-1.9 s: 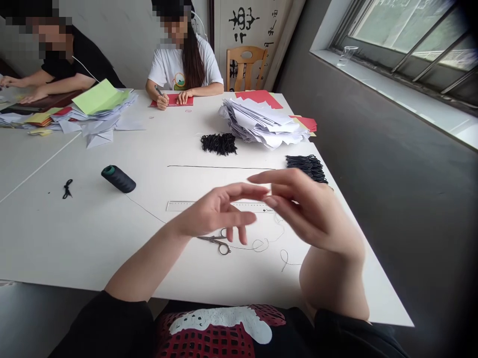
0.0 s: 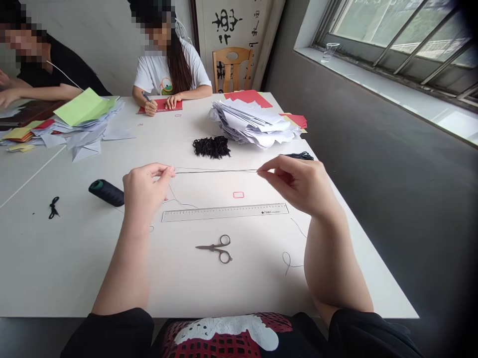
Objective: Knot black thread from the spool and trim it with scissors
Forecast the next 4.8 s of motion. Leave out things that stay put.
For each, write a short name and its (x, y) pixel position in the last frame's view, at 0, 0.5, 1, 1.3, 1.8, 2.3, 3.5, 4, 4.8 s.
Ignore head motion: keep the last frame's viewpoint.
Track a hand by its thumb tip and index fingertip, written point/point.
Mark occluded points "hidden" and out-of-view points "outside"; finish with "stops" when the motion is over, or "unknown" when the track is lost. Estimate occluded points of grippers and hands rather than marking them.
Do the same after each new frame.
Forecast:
strand of black thread: (217, 171) (231, 203) (250, 197) (216, 185) (230, 199) (231, 186) stops
left hand: (172, 168)/(173, 172) (234, 205)/(228, 207) (219, 183)/(220, 189) (219, 180)/(220, 182) (226, 180)/(228, 192) (229, 185)/(231, 195) (231, 191)/(236, 199) (228, 187)/(232, 196) (228, 188)/(230, 201)
right hand: (264, 173)/(262, 178) (240, 193)/(235, 197) (298, 207)/(299, 213) (302, 221)/(302, 228) (233, 206)/(238, 206) (234, 180)/(236, 189) (238, 176)/(230, 182) (229, 185)/(221, 181) (231, 181)/(228, 184)

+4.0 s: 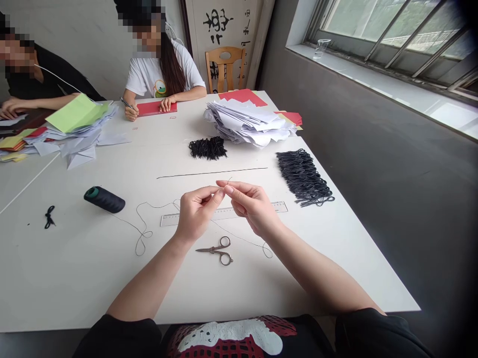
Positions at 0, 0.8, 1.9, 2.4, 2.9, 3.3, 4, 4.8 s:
left hand: (224, 190)/(229, 198) (224, 191)/(226, 204) (222, 193)/(217, 204) (224, 194)/(219, 205) (224, 193)/(225, 201) (221, 193)/(218, 204) (222, 190)/(221, 200) (224, 194)/(224, 202)
right hand: (225, 187)/(216, 184) (227, 184)/(223, 187) (228, 190)/(223, 191) (227, 190)/(226, 193) (223, 191)/(215, 189) (226, 191)/(218, 192) (226, 190)/(218, 189) (225, 190)/(221, 193)

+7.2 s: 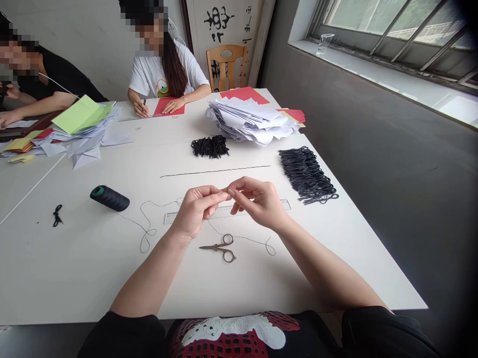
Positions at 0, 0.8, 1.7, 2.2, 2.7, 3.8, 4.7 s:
strand of black thread: (229, 194) (225, 192) (235, 180) (252, 179) (261, 187) (246, 190) (225, 217)
left hand: (227, 193)/(223, 204) (227, 191)/(226, 203) (221, 188)/(216, 197) (219, 191)/(215, 199) (199, 203)/(200, 204) (227, 209)/(224, 216) (228, 220)/(226, 223)
right hand: (228, 193)/(229, 197) (226, 189)/(220, 190) (294, 145)/(303, 154) (428, 127)/(424, 129) (383, 125)/(388, 138) unknown

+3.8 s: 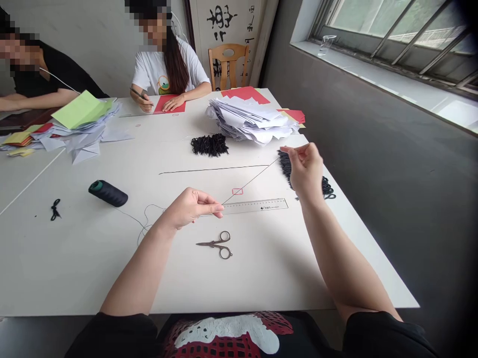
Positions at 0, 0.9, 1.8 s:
strand of black thread: (243, 187) (222, 215) (228, 207)
left hand: (224, 206)/(220, 212) (224, 217)/(222, 220) (203, 215)/(212, 210)

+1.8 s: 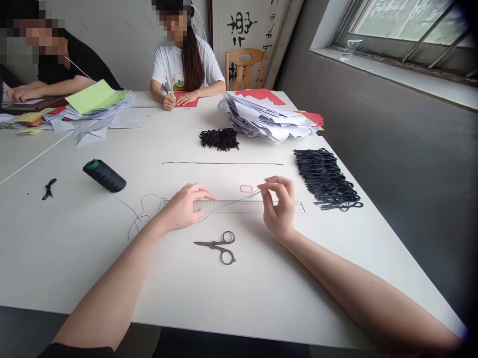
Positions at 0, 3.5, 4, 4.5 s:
right hand: (265, 189)/(259, 189) (254, 190)/(249, 193) (254, 191)/(250, 194) (252, 201)/(246, 203)

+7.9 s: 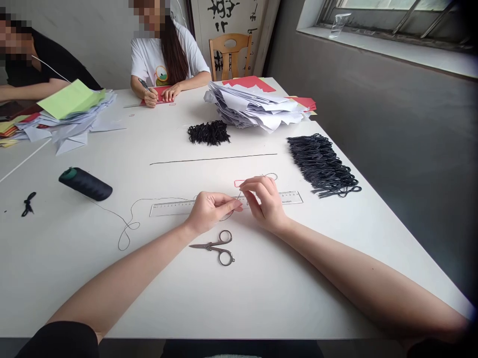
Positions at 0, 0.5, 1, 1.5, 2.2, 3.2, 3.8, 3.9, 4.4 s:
small metal scissors: (214, 247) (214, 247) (214, 247) (214, 247) (214, 247) (213, 250) (247, 227) (246, 224) (245, 223)
left hand: (243, 202)/(241, 208) (234, 196)/(233, 204) (233, 213)/(232, 207) (239, 207)/(239, 209) (232, 207)/(231, 215) (229, 203)/(231, 210) stops
right hand: (249, 191)/(242, 192) (262, 173)/(257, 174) (264, 177)/(259, 176) (254, 187)/(247, 188) (266, 171)/(260, 172) (232, 252)/(223, 250) (243, 246)/(266, 236) (241, 242)/(268, 233) (237, 238)/(261, 235)

